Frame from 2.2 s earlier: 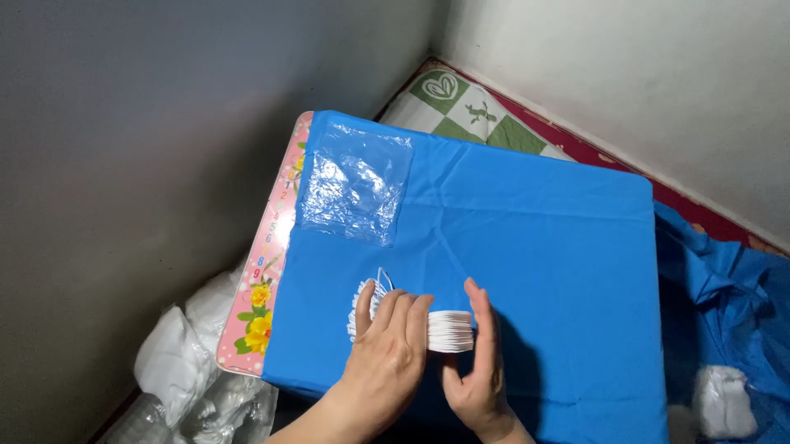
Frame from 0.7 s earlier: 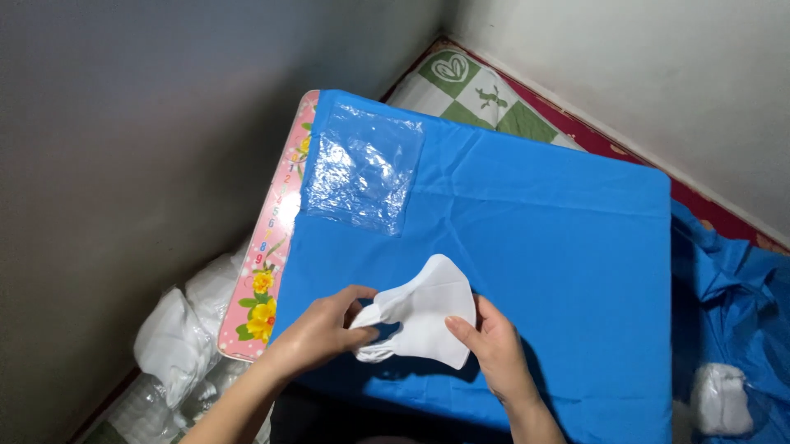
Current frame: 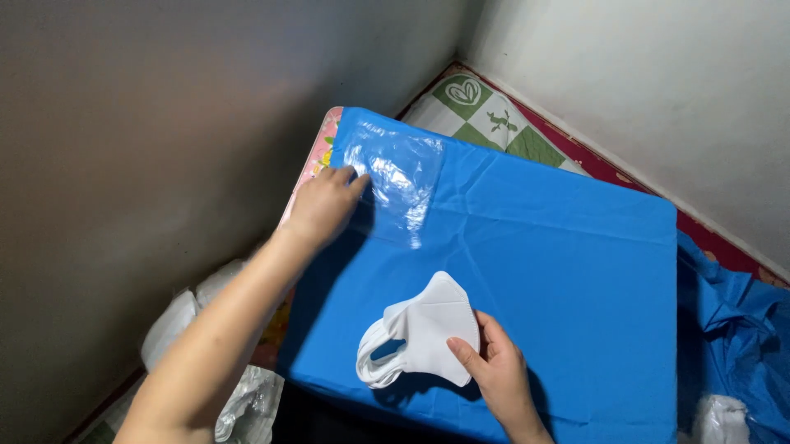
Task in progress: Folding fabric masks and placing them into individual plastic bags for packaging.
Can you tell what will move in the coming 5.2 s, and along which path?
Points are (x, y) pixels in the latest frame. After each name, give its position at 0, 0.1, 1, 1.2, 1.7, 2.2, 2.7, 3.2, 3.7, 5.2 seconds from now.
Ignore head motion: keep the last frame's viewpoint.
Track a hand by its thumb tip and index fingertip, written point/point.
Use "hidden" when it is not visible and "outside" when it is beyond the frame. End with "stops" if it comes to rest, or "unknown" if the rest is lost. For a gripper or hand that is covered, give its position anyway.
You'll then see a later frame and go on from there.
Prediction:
stack of white fabric masks: (426, 333) (419, 330) (422, 304) (422, 303) (414, 301) (422, 276) (412, 239) (404, 236) (404, 234) (425, 252)
clear plastic bag: (390, 183) (403, 204) (434, 228) (430, 228) (422, 232) (417, 231) (405, 242) (400, 242) (404, 236) (424, 254)
left hand: (353, 198)/(366, 177) (364, 227)/(375, 209) (407, 264)/(372, 218) (416, 286)/(407, 256) (408, 279)/(404, 260) (401, 290)/(403, 268) (411, 321)/(418, 289) (380, 310)/(376, 270) (378, 315)/(402, 285) (434, 310)/(413, 235)
right hand: (451, 340)/(459, 311) (445, 336)/(460, 294) (446, 304)/(442, 279) (449, 299)/(442, 275) (450, 320)/(426, 277) (463, 287)/(405, 260) (417, 254)/(386, 224) (421, 273)/(394, 231) (425, 294)/(434, 294) (440, 297)/(444, 264)

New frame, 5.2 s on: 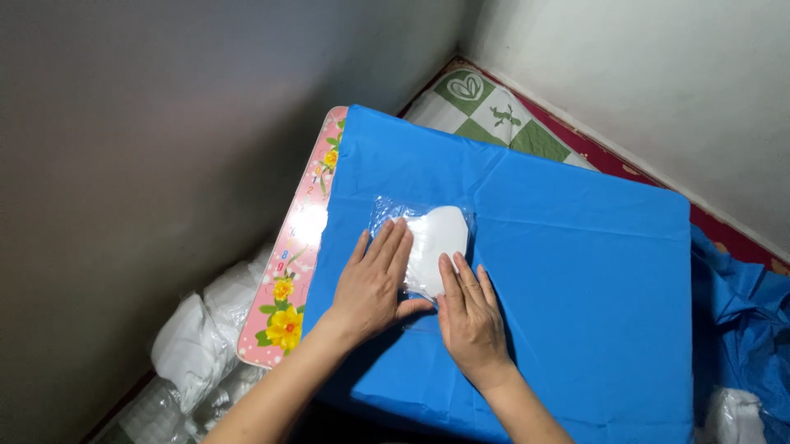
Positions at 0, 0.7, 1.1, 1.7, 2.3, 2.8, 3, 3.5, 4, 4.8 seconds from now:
stack of white fabric masks: (423, 250) (431, 260) (435, 256) (435, 260) (435, 258) (228, 292) (181, 339) (187, 335) (194, 325) (194, 325)
clear plastic bag: (422, 253) (426, 261) (431, 259) (432, 264) (434, 257) (226, 292) (181, 339) (187, 335) (195, 325) (195, 325)
left hand: (434, 308)/(411, 233) (417, 301)/(424, 254) (406, 272)/(426, 257) (402, 356)/(405, 295) (396, 283)/(371, 234) (199, 342)/(202, 318) (178, 381)/(176, 378) (180, 345)/(145, 323) (473, 357)/(474, 347) (466, 354)/(461, 355)
right hand: (440, 295)/(442, 263) (410, 380)/(405, 343) (445, 374)/(427, 348) (466, 331)/(457, 312) (468, 293)/(495, 242) (494, 300)/(492, 301) (479, 323)/(480, 319) (474, 333)/(473, 336) (484, 350)/(477, 351) (474, 360)/(475, 373)

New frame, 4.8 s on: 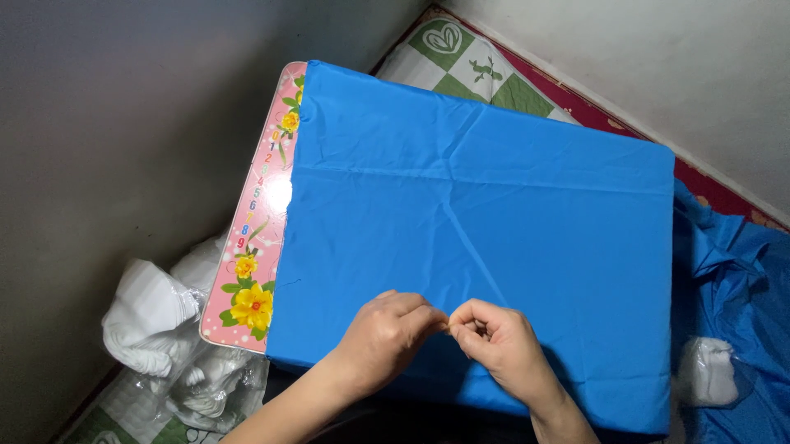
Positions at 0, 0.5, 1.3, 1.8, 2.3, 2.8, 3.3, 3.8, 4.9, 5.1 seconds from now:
blue table cloth: (478, 234) (478, 234) (478, 234) (478, 234) (478, 234) (417, 227) stops
left hand: (444, 324)/(440, 324) (439, 325)/(442, 325) (439, 313)/(435, 314) (442, 325)/(444, 324) (379, 297)/(372, 292) (295, 273)/(274, 212) (295, 243)/(264, 195) (291, 237)/(257, 186) (287, 234)/(261, 192) (289, 236)/(262, 196)
right hand: (454, 329)/(455, 341) (449, 325)/(448, 337) (449, 327)/(448, 337) (448, 325)/(451, 335) (600, 300)/(627, 272) (472, 296)/(520, 254) (514, 338)/(537, 291) (658, 298)/(663, 275) (616, 287)/(615, 284) (673, 293)/(694, 302)

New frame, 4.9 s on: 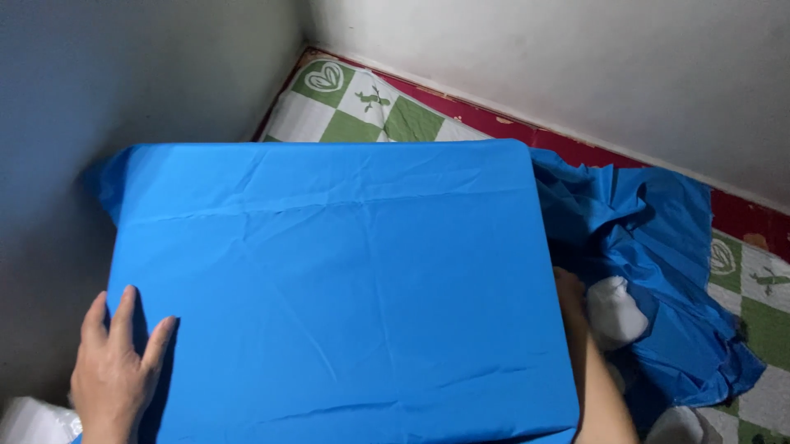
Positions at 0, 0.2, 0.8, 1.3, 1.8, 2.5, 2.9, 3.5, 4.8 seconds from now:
clear plastic bag: hidden (594, 261) (455, 257) (382, 270) (213, 228) (181, 228) stops
stack of white fabric masks: hidden (599, 262) (451, 261) (378, 291) (448, 284) (490, 262) (490, 269) stops
white fabric mask: hidden hidden hidden hidden hidden hidden (503, 252) (369, 276) (352, 278)
left hand: (169, 325)/(130, 290) (170, 328)/(130, 294) (228, 323)/(195, 279) (336, 280)/(332, 269) (177, 180)/(171, 207) (293, 329)/(267, 283) (250, 324)/(232, 296) (304, 279)/(302, 264) (297, 289)/(289, 274)
right hand: (544, 274)/(544, 270) (589, 268)/(610, 271) (465, 272)/(489, 242) (372, 310)/(401, 250) (468, 291)/(477, 262) (506, 257)/(535, 227) (525, 259)/(528, 255) (408, 280)/(408, 246) (513, 276)/(557, 241)

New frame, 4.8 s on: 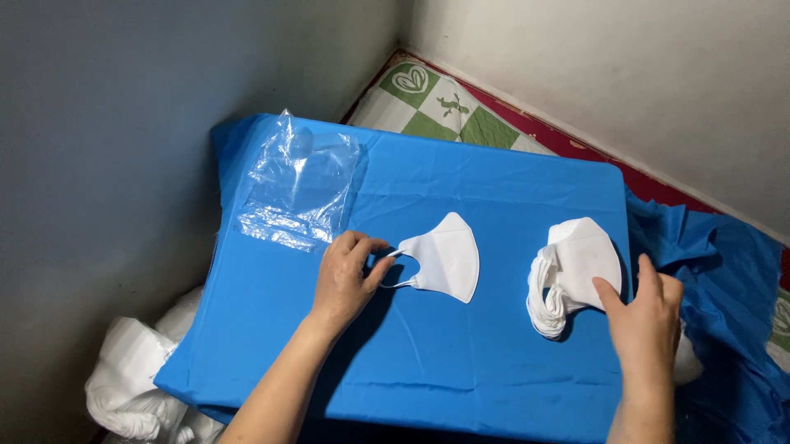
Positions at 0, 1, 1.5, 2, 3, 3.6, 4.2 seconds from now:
white fabric mask: hidden (566, 273) (454, 251) (444, 254) stops
white fabric mask: hidden hidden hidden hidden hidden (593, 262) (477, 267)
left hand: (391, 259)/(385, 244) (392, 258)/(397, 253) (387, 254)/(393, 239) (382, 261)/(392, 251) (392, 256)/(389, 245) (396, 266)/(401, 256) (394, 257)/(401, 233)
right hand: (597, 283)/(646, 257) (604, 291)/(619, 282) (494, 263)/(495, 234) (480, 267)/(463, 249) (601, 284)/(640, 256) (621, 277)/(628, 279) (508, 276)/(511, 275)

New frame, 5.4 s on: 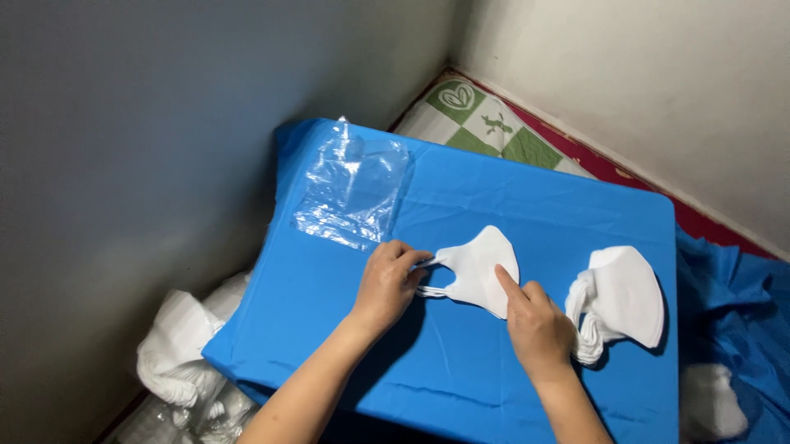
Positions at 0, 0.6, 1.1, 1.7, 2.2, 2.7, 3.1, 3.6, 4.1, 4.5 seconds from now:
white fabric mask: hidden hidden (639, 288) (644, 287) (654, 293) (494, 271) (479, 268) (484, 270) stops
left hand: (422, 268)/(428, 253) (428, 258)/(424, 245) (421, 256)/(422, 244) (421, 257)/(427, 250) (425, 263)/(427, 250) (442, 275)/(444, 246) (428, 272)/(434, 257) (429, 275)/(431, 260) (424, 270)/(428, 259) (428, 265)/(428, 248)
right hand: (524, 293)/(501, 269) (645, 307)/(697, 295) (656, 302)/(675, 305) (664, 311)/(689, 285) (689, 322)/(701, 321) (531, 288)/(536, 269) (514, 280)/(504, 260) (521, 284)/(507, 265) (524, 291)/(503, 274) (631, 319)/(692, 294)

